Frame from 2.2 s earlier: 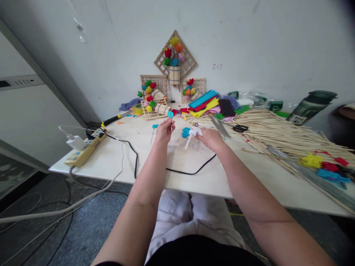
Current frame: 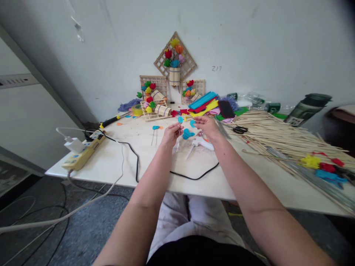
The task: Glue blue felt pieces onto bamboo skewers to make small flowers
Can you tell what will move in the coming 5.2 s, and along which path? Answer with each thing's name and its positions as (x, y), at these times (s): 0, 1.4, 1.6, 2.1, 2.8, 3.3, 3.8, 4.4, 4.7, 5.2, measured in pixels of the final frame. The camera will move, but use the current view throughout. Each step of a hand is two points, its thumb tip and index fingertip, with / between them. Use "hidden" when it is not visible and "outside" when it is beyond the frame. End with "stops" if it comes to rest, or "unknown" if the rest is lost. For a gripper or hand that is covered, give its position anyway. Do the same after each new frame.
thin skewer with blue felt tip: (180, 127) (186, 130) (187, 131) (188, 132) (189, 132) stops
left hand: (181, 125)/(180, 125) (189, 128)/(187, 128) (189, 129)/(188, 128) (191, 130)/(190, 130) (192, 130)/(191, 130) stops
right hand: (192, 124)/(192, 120) (195, 122)/(196, 124) (195, 123)/(196, 123) (193, 124)/(195, 125) (194, 124)/(196, 125) (194, 125)/(196, 125) (194, 125)/(196, 126) (192, 123)/(193, 126) (192, 124)/(194, 127) (193, 123)/(196, 127)

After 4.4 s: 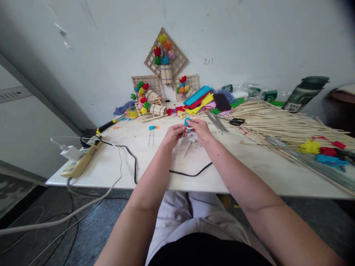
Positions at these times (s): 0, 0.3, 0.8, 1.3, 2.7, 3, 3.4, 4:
blue felt petal: (187, 122) (189, 122) (189, 121) (189, 121) (190, 122) (190, 122) (188, 123) (175, 116)
left hand: (187, 127)/(187, 127) (187, 128)/(188, 127) (188, 129)/(188, 127) (188, 127)/(188, 128) (190, 127)/(188, 130) (191, 127)/(188, 131) (190, 126)/(188, 130) (177, 120)/(176, 122)
right hand: (186, 120)/(187, 122) (186, 120)/(188, 124) (186, 120)/(191, 124) (187, 121)/(191, 124) (185, 122)/(188, 124) (186, 121)/(189, 125) (187, 120)/(190, 123) (180, 126)/(181, 131)

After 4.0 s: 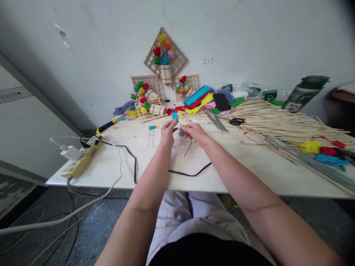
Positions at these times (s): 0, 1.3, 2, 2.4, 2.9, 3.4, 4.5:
thin skewer with blue felt tip: (179, 126) (176, 128) (175, 130) (176, 130) (177, 130) (179, 126) (161, 122)
blue felt petal: (175, 116) (171, 120) (169, 122) (172, 124) (172, 124) (176, 117) (160, 113)
left hand: (177, 120)/(176, 122) (177, 120)/(176, 123) (175, 120)/(174, 122) (171, 119)/(173, 121) (169, 118)/(172, 120) (179, 122)/(179, 125) (169, 125)/(168, 127)
right hand: (180, 126)/(181, 131) (178, 137)/(179, 139) (178, 138)/(179, 140) (179, 138)/(179, 140) (179, 138)/(180, 139) (180, 133)/(181, 135) (184, 128)/(184, 132)

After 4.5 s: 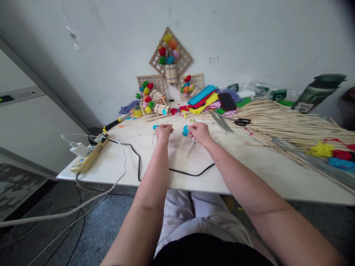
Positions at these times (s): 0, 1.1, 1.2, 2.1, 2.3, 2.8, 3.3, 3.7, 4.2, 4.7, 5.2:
thin skewer with blue felt tip: (165, 121) (153, 130) (153, 130) (156, 134) stops
blue felt petal: (164, 112) (153, 126) stops
left hand: (173, 124)/(172, 127) (155, 136)/(154, 132) (155, 135)/(153, 131) (178, 129)/(178, 128) (180, 128)/(180, 128) (184, 124)/(184, 125) (190, 128)/(188, 131) (189, 126)/(188, 127) stops
right hand: (188, 128)/(188, 132) (201, 122)/(199, 121) (197, 127)/(194, 127) (191, 134)/(189, 136) (191, 128)/(187, 128) (188, 126)/(185, 125) (191, 127)/(190, 127) (192, 124)/(191, 124) (223, 121)/(220, 120) (220, 127)/(218, 126) (220, 127)/(218, 125)

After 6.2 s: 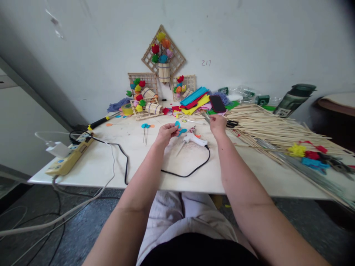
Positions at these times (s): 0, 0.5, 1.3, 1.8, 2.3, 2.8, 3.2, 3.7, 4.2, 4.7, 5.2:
blue felt petal: (177, 124) (174, 120) (183, 128) (184, 129) (184, 129) (174, 121) (172, 120) (169, 118) (169, 119) (170, 119) (174, 120)
thin skewer: (208, 115) (179, 127) (181, 137) (182, 139) (183, 139) (177, 133) (176, 132) (175, 129) (175, 130) (176, 130) (178, 136)
left hand: (180, 126)/(178, 127) (176, 123)/(174, 123) (183, 130)/(181, 130) (184, 132)/(183, 133) (184, 132)/(184, 133) (176, 123)/(174, 124) (174, 122)/(172, 122) (170, 121)/(170, 121) (170, 122)/(170, 121) (172, 122)/(171, 122) (175, 124)/(175, 121)
right hand: (211, 119)/(208, 117) (178, 127)/(181, 127) (182, 121)/(182, 124) (182, 123)/(185, 124) (182, 124)/(184, 124) (180, 129)/(181, 132) (175, 135)/(177, 136) (177, 135)/(178, 136) (179, 138)/(178, 139) (180, 138)/(178, 140) (183, 122)/(184, 129)

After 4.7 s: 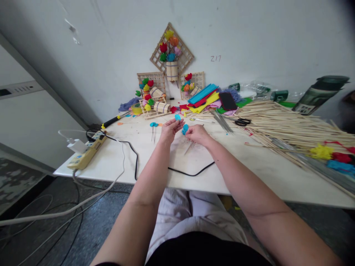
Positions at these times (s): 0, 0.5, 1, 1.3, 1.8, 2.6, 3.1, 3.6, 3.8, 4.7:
white hot glue gun: (200, 137) (200, 137) (200, 137) (200, 137) (200, 137) (200, 137) (199, 131) (203, 114) (201, 114) (196, 116)
blue felt petal: (177, 117) (182, 118) (190, 126) (192, 126) (194, 125) (180, 117) (170, 116) (177, 118) stops
thin skewer: (184, 129) (186, 134) (191, 141) (192, 140) (192, 138) (182, 134) (175, 131) (180, 133) stops
left hand: (179, 121)/(179, 120) (183, 122)/(183, 120) (192, 129)/(192, 121) (194, 129)/(193, 126) (196, 129)/(193, 131) (182, 122)/(180, 124) (174, 119)/(172, 121) (180, 123)/(178, 124) stops
right hand: (188, 136)/(186, 138) (191, 120)/(192, 127) (189, 122)/(195, 126) (191, 122)/(194, 125) (192, 121)/(195, 125) (200, 138)/(207, 133) (202, 136)/(204, 132) (198, 124)/(198, 123) (194, 120)/(196, 125) (190, 119)/(197, 129)

